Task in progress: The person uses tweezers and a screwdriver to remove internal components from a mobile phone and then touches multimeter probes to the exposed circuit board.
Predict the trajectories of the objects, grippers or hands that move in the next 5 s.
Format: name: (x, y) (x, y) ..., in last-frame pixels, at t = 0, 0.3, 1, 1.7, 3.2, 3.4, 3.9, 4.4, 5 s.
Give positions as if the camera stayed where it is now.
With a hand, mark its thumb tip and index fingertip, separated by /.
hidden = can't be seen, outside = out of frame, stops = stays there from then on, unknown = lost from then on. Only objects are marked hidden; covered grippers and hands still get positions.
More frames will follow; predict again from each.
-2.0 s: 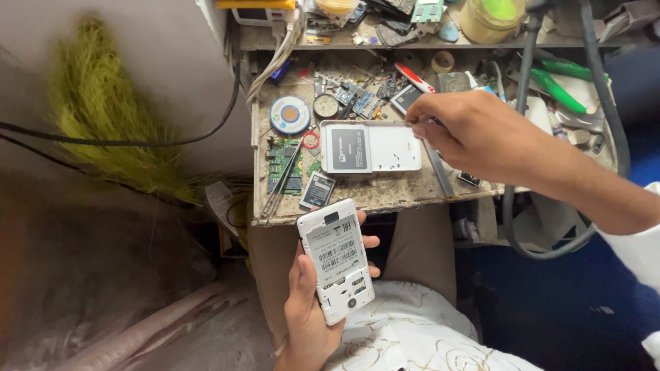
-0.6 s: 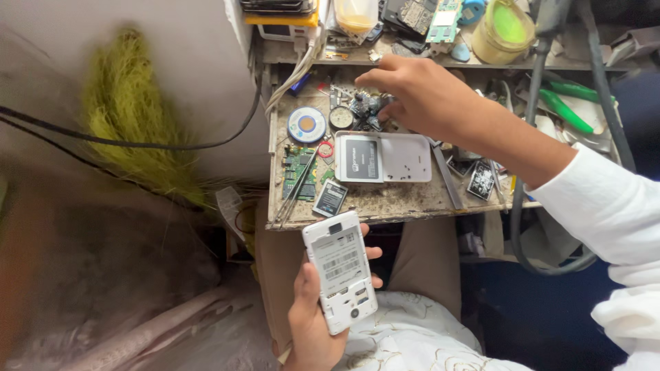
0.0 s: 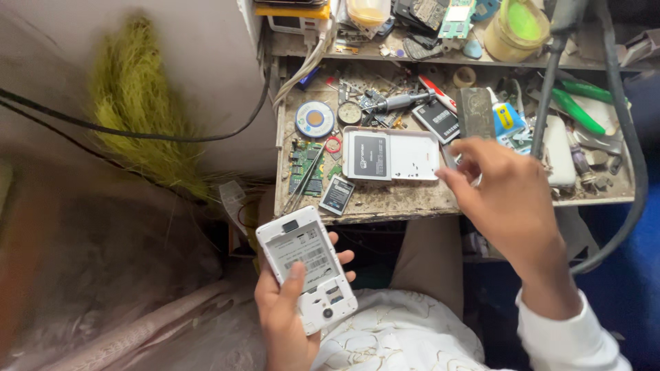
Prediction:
white mobile phone without back cover: (306, 269) (334, 247) (228, 261) (257, 254) (405, 186) (405, 187) (404, 189) (396, 180) (402, 176)
metal tweezers: (305, 177) (305, 177) (305, 177) (295, 178) (514, 146) (512, 139) (423, 83) (445, 77) (449, 71)
left hand: (295, 260)/(307, 228) (334, 247)/(334, 221) (234, 267)/(208, 250) (267, 250)/(258, 241) (401, 193)/(394, 175) (401, 193)/(394, 174) (397, 189)/(390, 149) (391, 178)/(389, 133) (408, 140)/(407, 113)
right hand: (438, 167)/(449, 146) (446, 178)/(458, 151) (308, 184)/(291, 174) (314, 172)/(305, 164) (518, 154)/(496, 142) (516, 143)/(493, 137) (417, 74)/(420, 81) (410, 116)/(418, 102) (409, 118)/(423, 99)

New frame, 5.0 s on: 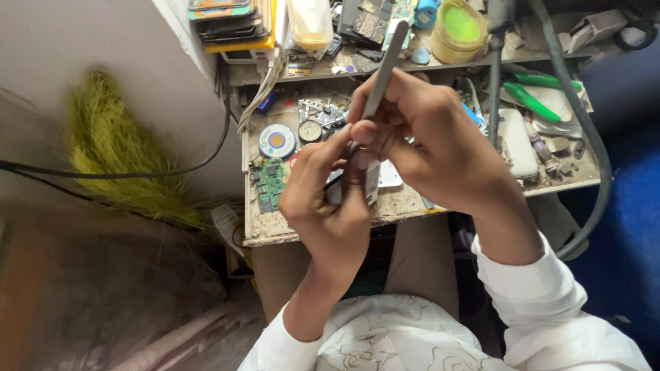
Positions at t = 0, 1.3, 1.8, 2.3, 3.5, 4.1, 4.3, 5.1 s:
white mobile phone without back cover: (356, 185) (374, 185) (370, 193) (361, 187) (365, 195) (362, 194) stops
metal tweezers: (378, 88) (258, 178) (295, 174) (267, 174) (270, 170) (268, 178) (273, 181) (285, 187)
long metal pry tool: hidden hidden hidden hidden (461, 151) (593, 100) (490, 127) (513, 115)
left hand: (358, 152)/(350, 128) (324, 166)/(322, 145) (342, 172)/(325, 154) (333, 173)/(326, 162) (322, 166)/(322, 167) (320, 173)/(317, 172) (322, 174)/(322, 172) (325, 177)/(324, 172)
right hand: (354, 133)/(363, 114) (378, 172)/(381, 158) (384, 182)/(391, 158) (388, 188)/(397, 164) (456, 157)/(461, 139) (553, 130)/(558, 108) (507, 122)/(497, 115) (443, 138)/(471, 121)

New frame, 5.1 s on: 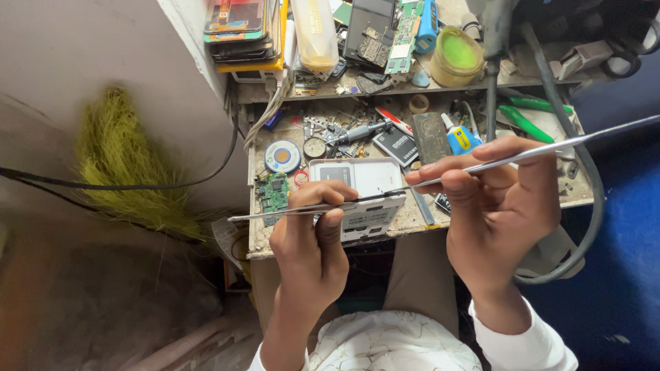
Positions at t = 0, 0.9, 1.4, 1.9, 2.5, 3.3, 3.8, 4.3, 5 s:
white mobile phone without back cover: (369, 217) (382, 222) (380, 206) (370, 207) (374, 213) (377, 215) (379, 211) (372, 208) (362, 206)
metal tweezers: (296, 211) (293, 228) (300, 213) (285, 217) (329, 145) (338, 149) (335, 154) (302, 157) (263, 184)
long metal pry tool: (526, 155) (397, 114) (453, 99) (524, 167) (527, 162) (527, 164) (533, 140) (491, 177) (457, 143)
left hand: (335, 201)/(335, 196) (342, 213)/(332, 202) (349, 196)/(339, 187) (333, 199)/(327, 187) (370, 179)/(345, 129) (370, 182)/(354, 137) (369, 178)/(361, 164) (352, 181)/(334, 170) (327, 195)/(297, 184)
right hand: (454, 168)/(481, 151) (384, 129)/(375, 98) (392, 170)/(412, 150) (399, 176)/(430, 176) (404, 178)/(435, 175) (401, 179)/(431, 178) (417, 171)/(452, 160) (420, 187)/(446, 181) (372, 181)/(404, 169)

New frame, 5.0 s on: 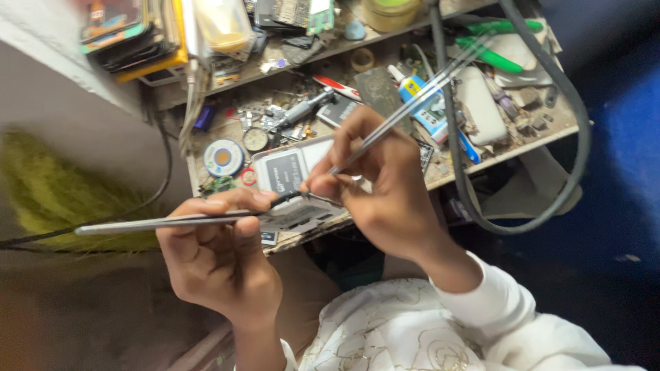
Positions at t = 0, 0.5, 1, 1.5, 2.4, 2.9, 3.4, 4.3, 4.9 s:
white mobile phone without back cover: (299, 213) (274, 257) (282, 253) (280, 250) (289, 243) (295, 241) (302, 239) (287, 230) (299, 204)
metal tweezers: (170, 222) (180, 292) (169, 310) (171, 310) (188, 295) (197, 308) (217, 305) (186, 298) (182, 200)
long metal pry tool: (397, 115) (392, 201) (420, 226) (369, 155) (408, 192) (428, 233) (422, 216) (421, 202) (411, 136)
left hand: (252, 213)/(217, 208) (241, 267)/(216, 263) (240, 280)/(212, 273) (241, 280)/(212, 273) (249, 266)/(220, 259) (259, 270)/(228, 261) (260, 262)/(239, 258) (258, 259)/(224, 254) (254, 194)/(228, 192)
right hand: (311, 179)/(342, 159) (315, 242)/(343, 226) (333, 255)/(365, 235) (313, 241)/(336, 215) (318, 231)/(350, 216) (325, 243)/(359, 235) (324, 238)/(356, 228) (320, 226)/(347, 221) (315, 182)/(343, 173)

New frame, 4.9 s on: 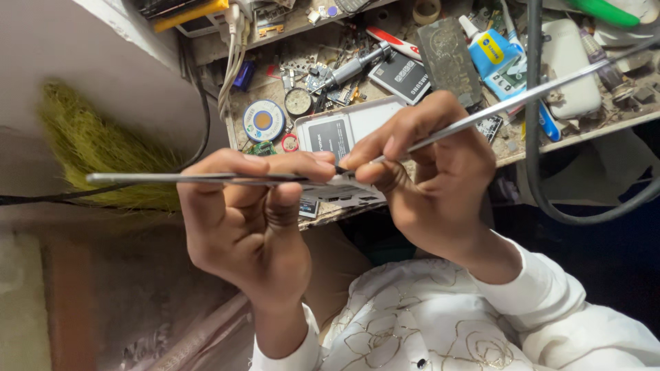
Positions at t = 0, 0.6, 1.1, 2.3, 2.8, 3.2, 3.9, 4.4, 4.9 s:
white mobile phone without back cover: (340, 188) (342, 195) (327, 208) (328, 208) (332, 200) (313, 211) (301, 211) stops
metal tweezers: (201, 179) (204, 214) (193, 245) (218, 229) (190, 224) (183, 231) (172, 251) (213, 226) (208, 227)
long metal pry tool: (495, 108) (452, 138) (497, 237) (505, 167) (501, 153) (476, 170) (494, 185) (474, 200) (447, 167)
left hand: (288, 176)/(256, 169) (285, 201)/(242, 189) (270, 227)/(233, 214) (299, 208)/(273, 209) (249, 216)/(234, 207) (242, 223)/(228, 214) (233, 227)/(218, 226) (248, 219)/(235, 210) (243, 231)/(240, 215)
right hand: (359, 160)/(395, 151) (373, 179)/(400, 171) (355, 215)/(399, 207) (374, 192)/(403, 187) (384, 188)/(421, 173) (361, 200)/(393, 190) (351, 186)/(374, 185) (337, 192)/(357, 193) (340, 190)/(363, 196)

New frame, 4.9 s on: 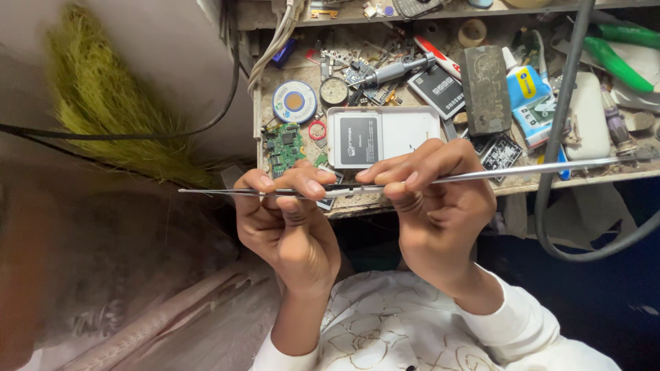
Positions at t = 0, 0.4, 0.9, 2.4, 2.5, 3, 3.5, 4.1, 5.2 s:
white mobile phone without back cover: (349, 190) (343, 189) (348, 192) (355, 186) (356, 185) (359, 189) (358, 198) (363, 180) (354, 177)
long metal pry tool: (505, 171) (507, 249) (511, 146) (526, 188) (524, 185) (526, 159) (510, 104) (529, 188) (512, 200)
left hand: (287, 202)/(278, 186) (284, 202)/(275, 186) (290, 202)/(280, 188) (290, 196)/(280, 185) (291, 198)/(281, 185) (295, 201)/(285, 189) (296, 201)/(282, 187) (281, 184)/(270, 175) (281, 187)/(272, 180)
right hand: (387, 178)/(412, 187) (387, 186)/(399, 194) (388, 171)/(416, 179) (394, 176)/(421, 182) (394, 176)/(421, 186) (399, 171)/(429, 183) (406, 162)/(434, 166) (415, 177)/(440, 184) (411, 171)/(430, 178)

